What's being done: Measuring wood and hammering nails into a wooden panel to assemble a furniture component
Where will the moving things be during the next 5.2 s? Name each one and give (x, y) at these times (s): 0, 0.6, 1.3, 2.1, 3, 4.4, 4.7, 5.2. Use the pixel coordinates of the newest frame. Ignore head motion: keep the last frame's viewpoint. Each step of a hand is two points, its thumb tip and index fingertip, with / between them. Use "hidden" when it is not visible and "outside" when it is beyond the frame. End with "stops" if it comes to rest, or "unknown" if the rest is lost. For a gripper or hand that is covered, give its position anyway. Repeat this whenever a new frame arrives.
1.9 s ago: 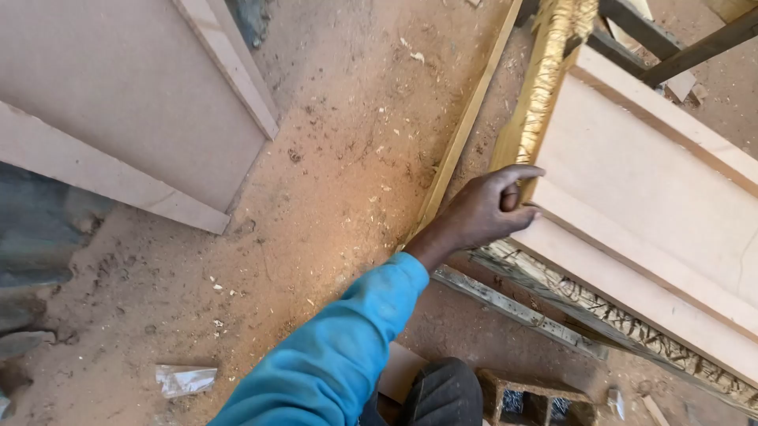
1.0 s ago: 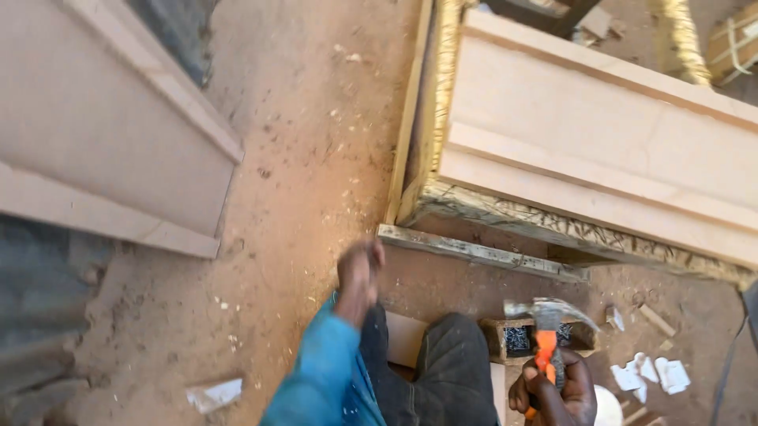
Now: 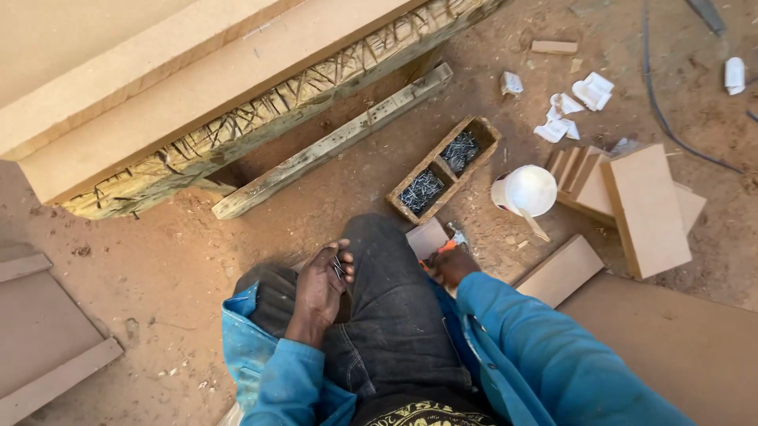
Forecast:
claw hammer with orange and black handle: (448, 246) (443, 262) (443, 262) (443, 262) hidden (438, 215) (372, 205) (316, 211)
handful of nails: (339, 267) (333, 266) (331, 267) (351, 273) (320, 279) hidden hidden hidden
left hand: (335, 245)/(346, 242) (333, 243)/(343, 240) (329, 245)/(338, 242) (339, 253)/(355, 244) (305, 272)/(322, 253) (144, 318)/(164, 296) (15, 245)/(37, 220) outside
right hand: (443, 262)/(438, 261) (419, 196)/(425, 178) (421, 195)/(421, 190) (435, 216)/(438, 213) (379, 246)/(373, 235) (430, 239)/(429, 242) (352, 252)/(359, 231) (298, 250)/(299, 228)

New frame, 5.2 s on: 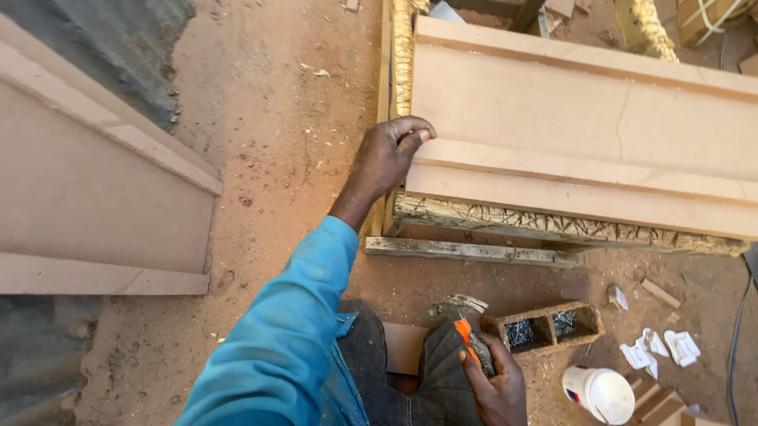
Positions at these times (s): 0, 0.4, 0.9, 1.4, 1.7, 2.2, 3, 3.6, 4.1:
claw hammer with orange and black handle: (463, 329) (459, 314) (483, 235) (468, 134) (587, 101) (511, 128) (507, 188) (505, 136) (673, 101)
left hand: (424, 135)/(431, 138) (419, 140)/(424, 143) (418, 144)/(424, 140) (420, 145)/(435, 143) (419, 146)/(433, 144) (423, 156)/(420, 123) (438, 160)/(431, 128) (436, 164)/(434, 133) (432, 166)/(429, 138)
right hand: (464, 359)/(467, 341) (461, 341)/(466, 322) (485, 276)/(500, 229) (475, 175)/(481, 128) (540, 157)/(584, 109) (512, 168)/(525, 124) (492, 225)/(508, 179) (491, 186)/(506, 138) (585, 161)/(616, 155)

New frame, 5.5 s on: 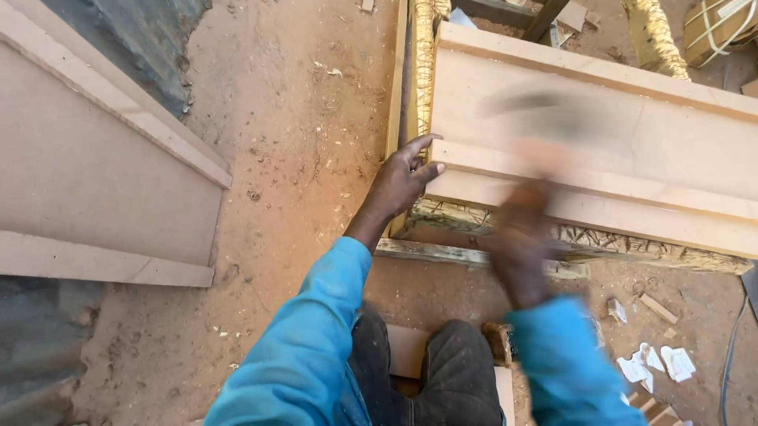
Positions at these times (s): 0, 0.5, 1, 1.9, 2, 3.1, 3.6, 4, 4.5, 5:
claw hammer with orange and black handle: (539, 154) (482, 163) (496, 160) (564, 357) (566, 389) outside outside outside (742, 337) (708, 334)
wooden panel with two raised strips: (616, 136) (616, 136) (616, 136) (616, 136) (616, 136) (616, 136) (508, 188) (506, 196) (565, 155) (514, 138)
left hand: (440, 166)/(435, 135) (444, 173)/(438, 142) (447, 170)/(443, 140) (435, 195)/(431, 173) (434, 204)/(432, 180) (409, 196)/(394, 200) unknown
right hand: (580, 200)/(581, 179) (468, 206)/(481, 154) (506, 197)/(515, 149) (554, 405)/(575, 354) outside/(575, 382) outside outside (756, 291)/(751, 299) (717, 334)/(713, 327) (681, 321)/(674, 321)

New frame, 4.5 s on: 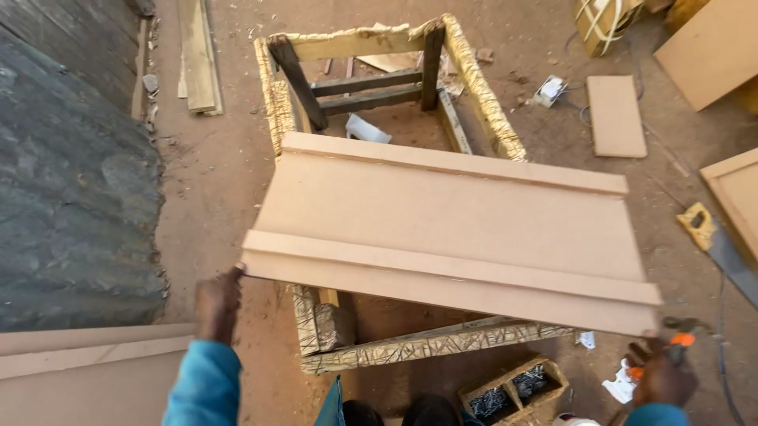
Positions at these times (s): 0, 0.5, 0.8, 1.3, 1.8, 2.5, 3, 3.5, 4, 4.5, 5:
claw hammer with orange and black handle: (680, 341) (625, 360) (633, 368) (635, 335) (625, 349) (629, 339) (630, 334) (625, 340) (624, 340) (621, 337) (614, 336)
wooden panel with two raised strips: (450, 225) (412, 220) (413, 234) (412, 224) (405, 219) (416, 219) (437, 218) (447, 222) (473, 220) (461, 218) (435, 210)
left hand: (236, 267)/(246, 277) (225, 245)/(229, 250) (237, 262)/(243, 268) (238, 264)/(240, 269) (269, 259)/(274, 261) (266, 255)/(272, 261) (337, 263)/(336, 271) (563, 294)/(557, 263) (571, 300)/(563, 272) (563, 296)/(555, 270) (555, 297)/(556, 266)
right hand: (657, 342)/(650, 336) (594, 355)/(596, 351) (603, 361)/(601, 360) (605, 330)/(604, 330) (595, 341)/(594, 339) (598, 330)/(598, 327) (600, 323)/(596, 324) (596, 329)/(593, 330) (596, 331)/(589, 331) (593, 326)/(588, 328) (589, 326)/(586, 331)

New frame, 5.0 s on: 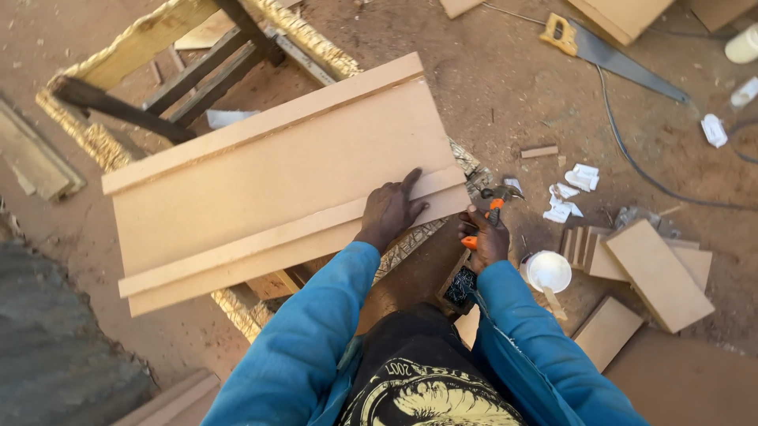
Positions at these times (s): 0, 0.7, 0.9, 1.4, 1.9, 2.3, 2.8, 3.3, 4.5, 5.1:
claw hammer with orange and black handle: (495, 206) (508, 214) (509, 212) (510, 215) (502, 211) (504, 207) (505, 207) (505, 209) (502, 208) (496, 208)
wooden panel with two raised strips: (284, 183) (298, 185) (297, 186) (296, 188) (284, 184) (282, 189) (281, 188) (287, 187) (283, 193) (265, 195)
left hand: (425, 204)/(417, 174) (313, 312)/(324, 299) (320, 310)/(325, 295) (320, 305)/(326, 287) (323, 300)/(331, 295) (319, 297)/(334, 288) (326, 298)/(336, 298) (336, 305)/(342, 295) (392, 201)/(398, 200) (451, 177)/(454, 176)
right hand: (472, 209)/(474, 214) (492, 211)/(489, 213) (490, 206)/(488, 213) (491, 209)/(491, 217) (487, 210)/(488, 216) (486, 206)/(485, 213) (486, 207)/(485, 212) (488, 207)/(485, 213) (483, 207)/(481, 216) (474, 210)/(475, 217)

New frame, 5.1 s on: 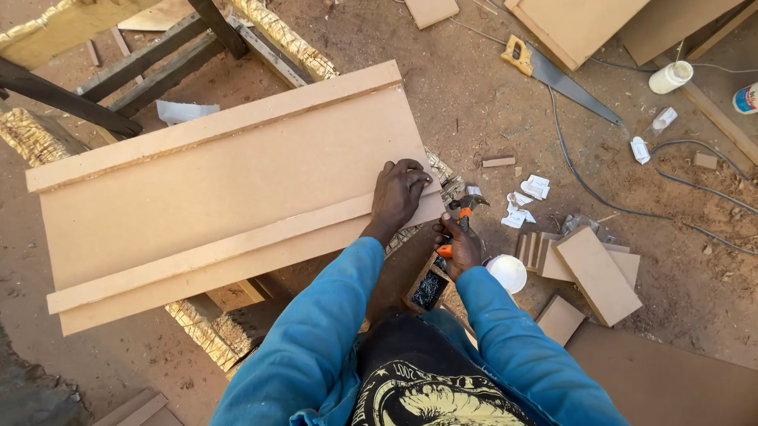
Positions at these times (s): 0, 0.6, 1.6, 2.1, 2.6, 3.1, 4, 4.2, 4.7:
claw hammer with orange and black handle: (464, 214) (494, 205) (445, 199) (481, 212) (486, 181) (481, 212) (466, 200) (469, 144) (466, 169)
left hand: (425, 184)/(429, 182) (426, 186)/(429, 183) (422, 184)/(427, 184) (421, 198)/(414, 175) (422, 198)/(413, 176) (420, 197)/(411, 176) (420, 195)/(410, 173) (419, 191)/(410, 170) (415, 204)/(407, 182)
right hand: (444, 216)/(444, 223) (471, 213)/(494, 204) (444, 227)/(449, 201) (478, 235)/(489, 207) (477, 207)/(489, 182) (463, 218)/(464, 214) (452, 216)/(455, 204) (464, 176)/(474, 153) (465, 205)/(473, 171)

